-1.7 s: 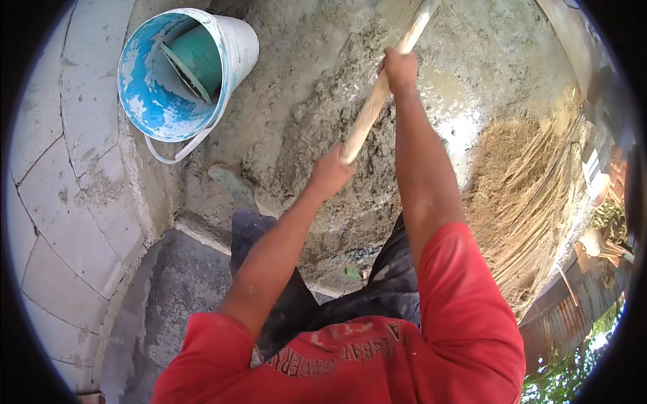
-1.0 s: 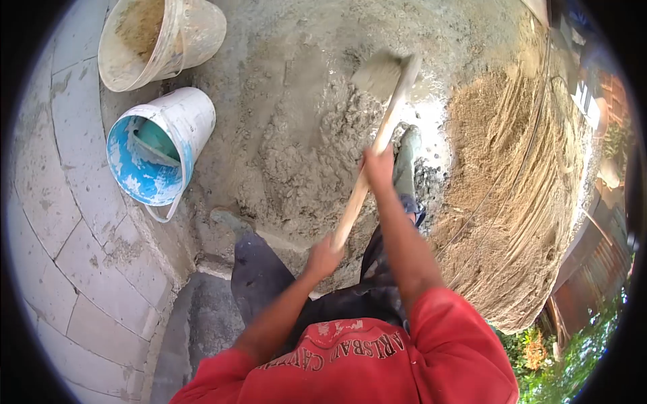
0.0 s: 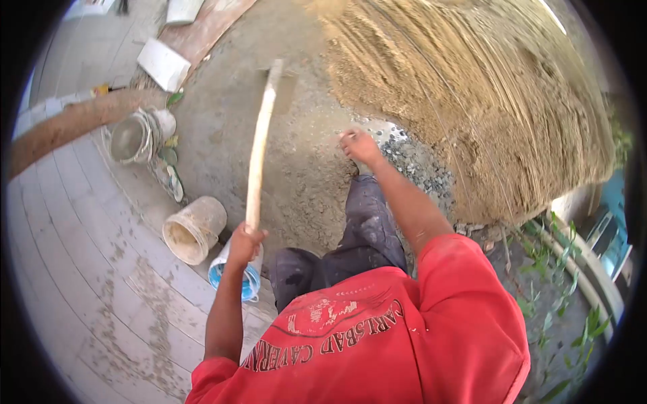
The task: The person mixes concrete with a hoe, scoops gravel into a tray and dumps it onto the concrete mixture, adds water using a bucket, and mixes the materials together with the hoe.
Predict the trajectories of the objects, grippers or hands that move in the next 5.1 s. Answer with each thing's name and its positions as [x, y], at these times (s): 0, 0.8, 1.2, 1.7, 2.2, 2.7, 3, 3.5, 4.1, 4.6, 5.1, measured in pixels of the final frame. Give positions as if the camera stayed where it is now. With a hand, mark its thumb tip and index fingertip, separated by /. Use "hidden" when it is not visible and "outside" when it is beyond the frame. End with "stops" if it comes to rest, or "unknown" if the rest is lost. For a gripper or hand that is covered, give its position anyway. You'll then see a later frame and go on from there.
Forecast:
hoe with pale wooden handle: [261, 136] [245, 212] [300, 272] [355, 335] [354, 305] [355, 272] hidden hidden hidden hidden hidden
left hand: [265, 234]/[257, 232] [236, 220]/[231, 217] [277, 281]/[272, 277] [325, 341]/[321, 340] [301, 323]/[302, 307] [177, 219]/[175, 205] [204, 202]/[212, 187] [192, 37]/[195, 42] outside unknown
right hand: [340, 136]/[343, 140] [267, 309]/[269, 309] [309, 325]/[309, 323] [346, 333]/[336, 325] [343, 308]/[341, 306] [347, 287]/[356, 290] [348, 218]/[359, 214] [429, 93]/[429, 98] outside unknown

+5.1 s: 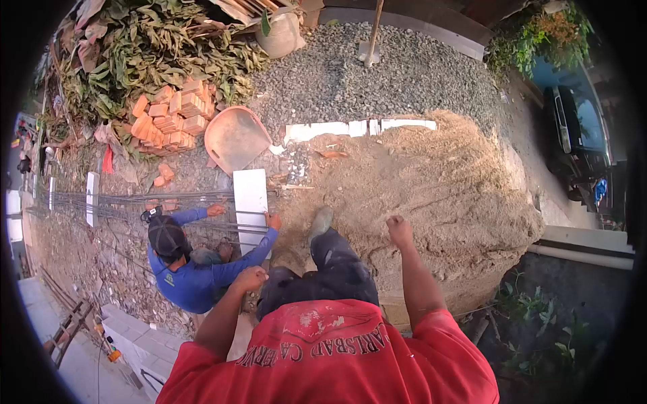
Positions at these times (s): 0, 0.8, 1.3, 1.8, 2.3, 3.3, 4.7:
pink plastic scoop tray: [238, 138] [238, 138] [239, 138] [232, 112] [260, 5] outside [395, 54]
hoe with brown handle and dark blade: [375, 28] [375, 28] [375, 28] [375, 28] [381, 20] [382, 51] [412, 95]
left hand: [268, 277]/[263, 275] [246, 115]/[243, 112] [241, 104]/[244, 101] [221, 89]/[228, 80] outside outside [393, 31]/[394, 28]
right hand: [386, 219]/[391, 221] [323, 123]/[341, 123] [317, 107]/[326, 99] [323, 85]/[333, 83] outside [381, 15]/[379, 15] [445, 70]/[444, 72]

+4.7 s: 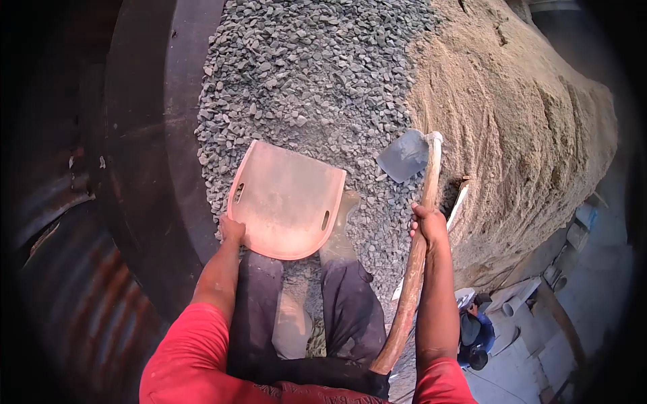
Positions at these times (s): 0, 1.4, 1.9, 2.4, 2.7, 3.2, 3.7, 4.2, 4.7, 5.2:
hoe with brown handle and dark blade: [422, 234] [409, 42] [346, 162] [380, 65] outside [336, 57] [300, 216] [391, 5] [370, 52] [312, 160]
left hand: [242, 226]/[227, 216] [428, 39]/[414, 46] [288, 296]/[275, 289] [360, 154]/[341, 169] outside [276, 106]/[269, 113] [270, 380]/[254, 366] [395, 14]/[387, 20] [341, 56]/[338, 63] [245, 281]/[246, 281]
right hand: [413, 206]/[417, 210] outside [325, 142]/[342, 138] [345, 7]/[364, 11] outside [298, 13]/[315, 10] [256, 249]/[270, 240] outside [341, 12]/[355, 10] [257, 170]/[274, 160]

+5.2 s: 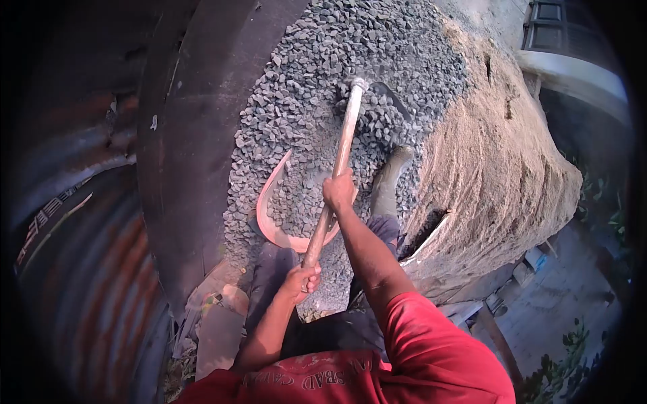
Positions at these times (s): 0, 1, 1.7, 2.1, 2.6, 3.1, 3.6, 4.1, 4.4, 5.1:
hoe with brown handle and dark blade: [341, 170] [403, 38] [307, 153] [295, 246] [432, 67] [356, 170] [324, 253] [448, 108] [417, 156] [289, 283]
left hand: [317, 270]/[315, 270] [406, 73]/[402, 75] [306, 264]/[304, 263] [311, 359]/[305, 358] [434, 119]/[430, 120] [345, 267]/[343, 267] [312, 369]/[305, 365] [452, 149]/[450, 150] [405, 229]/[401, 229] [276, 373]/[269, 370]
right hand: [330, 180]/[344, 175] [390, 26]/[394, 32] [299, 168]/[313, 160] [288, 276]/[301, 267] [424, 53]/[428, 57] [348, 169]/[357, 165] [315, 270]/[324, 267] [437, 98]/[439, 98] [408, 158]/[415, 158] [274, 295]/[284, 290]

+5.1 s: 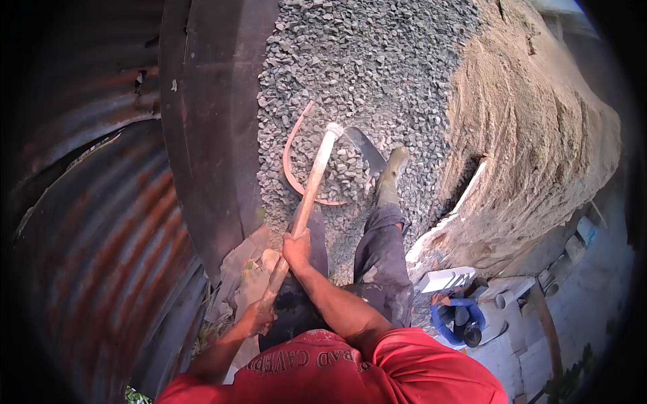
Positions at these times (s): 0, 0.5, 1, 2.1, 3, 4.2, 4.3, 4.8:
hoe with brown handle and dark blade: [301, 217] [360, 110] [272, 219] [251, 274] [269, 269] [282, 246] stops
left hand: [279, 316]/[273, 312] [343, 183]/[339, 182] [246, 330]/[241, 323] [260, 375]/[254, 365] [259, 326]/[250, 320] [300, 148]/[290, 143] [296, 128]/[294, 135] [297, 130]/[292, 140]
right hand: [288, 233]/[301, 229] [344, 109]/[355, 107] [252, 244]/[267, 240] [445, 287]/[448, 282] [348, 325]/[357, 312] [376, 171]/[366, 175] [367, 174]/[362, 175] [366, 172]/[353, 178]

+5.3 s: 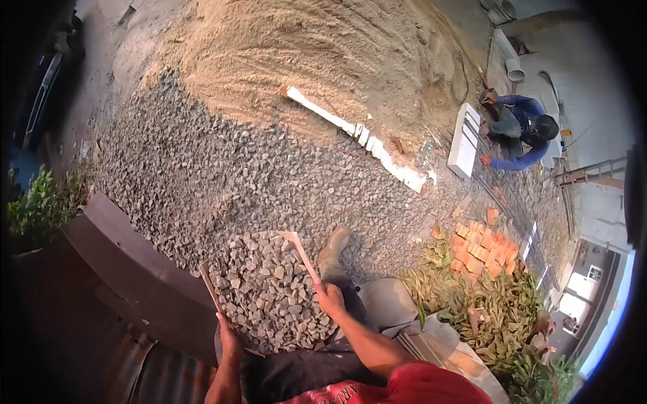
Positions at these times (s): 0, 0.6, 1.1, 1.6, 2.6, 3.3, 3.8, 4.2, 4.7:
pink plastic scoop tray: [268, 291] [564, 228] [524, 137] [529, 53] outside outside outside outside outside
left hand: [219, 315]/[232, 310] [577, 207]/[514, 235] [500, 84]/[479, 111] [514, 17]/[499, 29] outside outside outside outside outside
right hand: [316, 280]/[319, 291] [581, 230]/[551, 239] [555, 166]/[537, 182] [548, 84]/[535, 91] [530, 11]/[525, 16] outside outside outside outside

